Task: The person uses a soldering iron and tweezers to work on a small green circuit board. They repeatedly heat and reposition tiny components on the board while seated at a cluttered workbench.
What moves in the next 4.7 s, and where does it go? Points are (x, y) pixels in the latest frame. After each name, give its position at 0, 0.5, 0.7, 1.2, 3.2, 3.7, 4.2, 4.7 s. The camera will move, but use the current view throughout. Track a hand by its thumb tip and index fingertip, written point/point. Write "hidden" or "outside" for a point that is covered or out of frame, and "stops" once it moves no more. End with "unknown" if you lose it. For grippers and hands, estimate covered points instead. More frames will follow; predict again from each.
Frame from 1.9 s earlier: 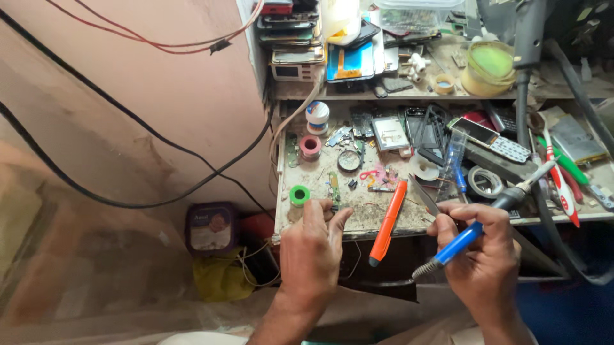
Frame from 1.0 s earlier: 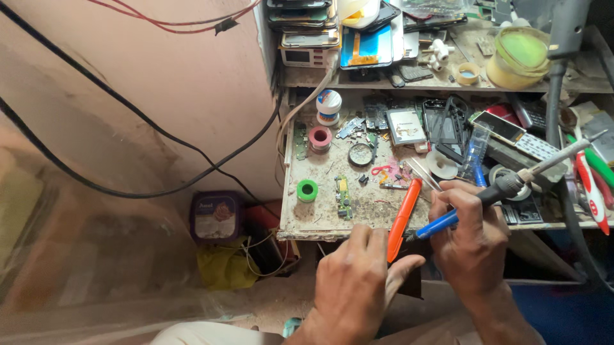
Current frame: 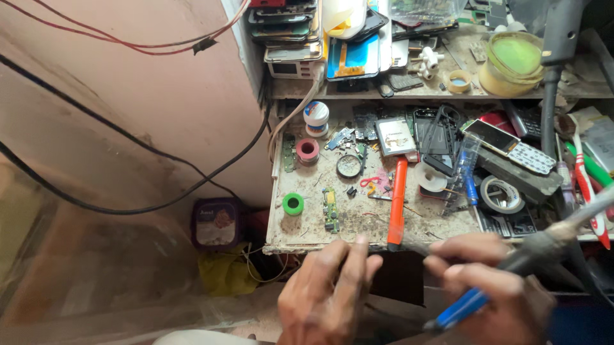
blue-handled soldering iron: (513, 266) (379, 226) (369, 229) (451, 242) (416, 238) stops
metal tweezers: (417, 248) (220, 255) (241, 257) (273, 243) (286, 248) stops
left hand: (377, 258)/(364, 235) (265, 242)/(255, 229) (281, 242)/(272, 230) (302, 231)/(295, 218) (309, 231)/(302, 222) stops
right hand: (422, 263)/(460, 266) (348, 255)/(349, 243) (336, 253)/(338, 240) (468, 248)/(442, 211) (388, 235)/(383, 225) (389, 235)/(383, 226) (388, 234)/(384, 225) (384, 234)/(382, 226)

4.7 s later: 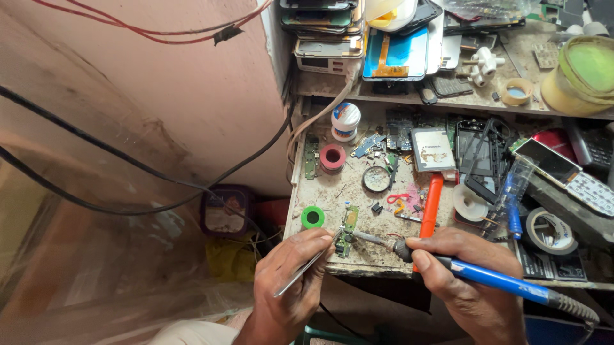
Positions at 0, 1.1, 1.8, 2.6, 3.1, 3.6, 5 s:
right hand: (417, 256)/(415, 245) (421, 250)/(416, 238) stops

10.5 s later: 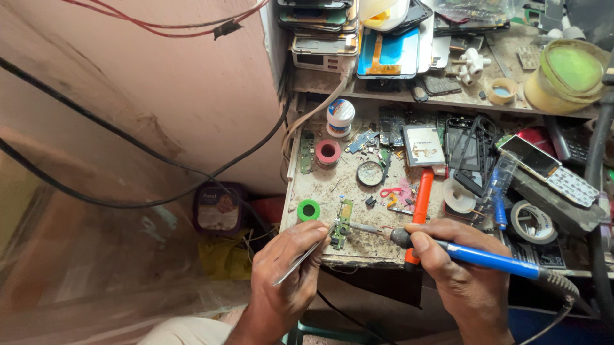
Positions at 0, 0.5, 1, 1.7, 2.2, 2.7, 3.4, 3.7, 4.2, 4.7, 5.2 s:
blue-handled soldering iron: (450, 250) (447, 253) (446, 250) (464, 248) (482, 262) (482, 263) (460, 261) (450, 261) (446, 263) stops
right hand: (416, 238)/(411, 229) (415, 237)/(411, 229) (414, 239)/(409, 228) (438, 234)/(432, 224) (455, 241)/(451, 245) (453, 241)/(450, 245) (431, 241)/(430, 237) (418, 240)/(419, 236) (412, 241)/(411, 236) stops

